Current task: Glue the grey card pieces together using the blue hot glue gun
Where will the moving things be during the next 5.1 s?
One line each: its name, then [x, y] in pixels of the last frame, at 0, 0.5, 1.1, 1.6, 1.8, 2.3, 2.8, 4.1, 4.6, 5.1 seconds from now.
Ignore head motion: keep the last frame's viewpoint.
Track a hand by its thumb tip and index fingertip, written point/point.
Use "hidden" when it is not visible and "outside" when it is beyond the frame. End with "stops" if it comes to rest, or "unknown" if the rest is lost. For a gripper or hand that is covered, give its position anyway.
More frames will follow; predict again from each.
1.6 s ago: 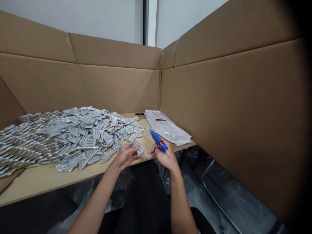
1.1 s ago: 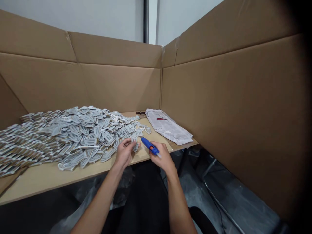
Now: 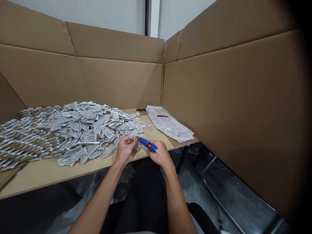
blue hot glue gun: [147, 144] [148, 144] [147, 145] [145, 141] [154, 137] [159, 139] [158, 137] [156, 138] [159, 138] [165, 138]
grey card piece: [137, 144] [137, 144] [137, 144] [136, 143] [137, 144] [141, 146] [142, 149] [141, 146] [143, 148] [125, 142]
left hand: [141, 140]/[134, 142] [141, 140]/[134, 142] [141, 140]/[135, 141] [140, 139]/[135, 139] [142, 141]/[140, 141] [146, 146]/[146, 146] [148, 149]/[148, 149] [145, 144]/[145, 145] [148, 148]/[146, 149] [130, 141]/[128, 141]
right hand: [153, 152]/[150, 152] [154, 152]/[150, 152] [152, 152]/[149, 152] [149, 145]/[148, 145] [152, 144]/[150, 140] [153, 150]/[149, 146] [151, 147]/[148, 143] [152, 148]/[149, 146] [154, 147]/[151, 144] [159, 147]/[160, 145]

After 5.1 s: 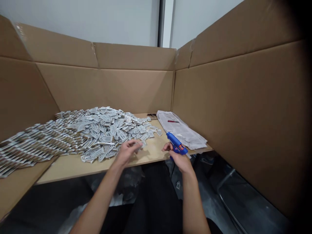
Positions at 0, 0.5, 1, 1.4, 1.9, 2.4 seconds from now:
blue hot glue gun: [175, 143] [170, 144] [184, 141] [184, 142] [178, 141] [178, 142]
grey card piece: [138, 144] [111, 103] hidden hidden hidden hidden
left hand: [142, 143]/[141, 143] [112, 103]/[109, 103] [159, 132]/[157, 132] [154, 131]/[152, 130] [155, 125]/[152, 126] [144, 123]/[143, 120]
right hand: [169, 152]/[170, 149] [167, 152]/[167, 149] [176, 147]/[178, 144] [176, 148]/[177, 145] [172, 147]/[171, 145] [173, 146]/[172, 145]

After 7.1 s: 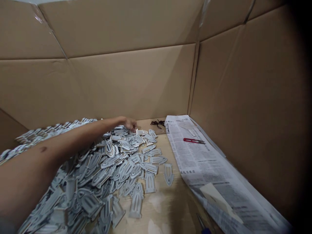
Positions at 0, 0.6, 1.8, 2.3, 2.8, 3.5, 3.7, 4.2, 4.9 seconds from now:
blue hot glue gun: hidden hidden hidden hidden [155, 214] outside outside outside outside
grey card piece: hidden [128, 127] [130, 124] [130, 113] [102, 174] outside outside outside outside
left hand: [134, 134]/[133, 132] [127, 130]/[126, 128] [132, 128]/[128, 127] [134, 118]/[131, 117] [111, 190]/[118, 185] outside/[137, 225] outside outside outside

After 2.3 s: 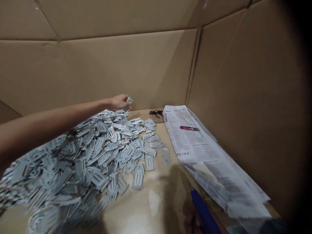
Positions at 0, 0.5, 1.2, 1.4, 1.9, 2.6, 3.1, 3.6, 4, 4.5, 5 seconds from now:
blue hot glue gun: hidden [154, 186] [178, 200] [161, 210] outside [168, 229] [159, 217] [166, 224] [163, 228] outside outside
grey card piece: [129, 101] [109, 149] [130, 200] [129, 217] [132, 231] [144, 223] [141, 224] [141, 221] [141, 224] [134, 219] [139, 210]
left hand: [133, 106]/[130, 105] [119, 160]/[123, 159] [146, 211]/[139, 192] [144, 224]/[138, 215] [132, 233]/[141, 217] outside/[158, 207] outside/[149, 210] outside/[151, 212] outside/[152, 217] [137, 227]/[138, 207] [145, 223]/[145, 208]

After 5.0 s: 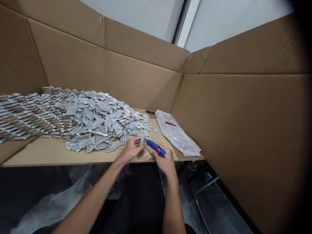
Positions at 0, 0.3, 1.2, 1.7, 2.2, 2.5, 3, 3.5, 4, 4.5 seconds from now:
blue hot glue gun: [156, 148] [156, 147] [157, 148] [153, 149] [155, 143] [169, 142] [171, 144] [167, 143] [165, 148] [157, 149]
grey card piece: [143, 142] [143, 142] [144, 142] [142, 142] [142, 141] [153, 149] [153, 152] [149, 146] [144, 145] [143, 146]
left hand: [146, 147]/[146, 143] [143, 147]/[148, 141] [143, 147]/[148, 144] [144, 145]/[145, 147] [146, 142]/[143, 142] [154, 151]/[150, 152] [153, 151]/[150, 152] [149, 144]/[147, 147] [148, 142]/[143, 145] [147, 143]/[144, 148]
right hand: [150, 150]/[156, 156] [150, 149]/[153, 154] [152, 149]/[152, 154] [146, 151]/[150, 156] [151, 145]/[153, 147] [164, 140]/[158, 141] [165, 141]/[161, 147] [161, 141]/[158, 147] [159, 150]/[160, 154] [152, 151]/[158, 156]

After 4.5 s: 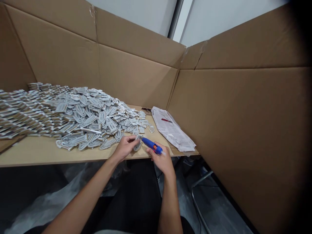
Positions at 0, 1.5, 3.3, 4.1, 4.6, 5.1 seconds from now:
blue hot glue gun: [152, 146] [153, 146] [164, 139] [168, 139] [163, 140] [160, 138]
grey card piece: [137, 143] [137, 145] hidden [143, 151] stops
right hand: [146, 148]/[152, 153] [146, 147]/[149, 151] [159, 137]/[153, 145] [165, 137]/[158, 142] [156, 138]/[155, 146] [153, 139]/[149, 141]

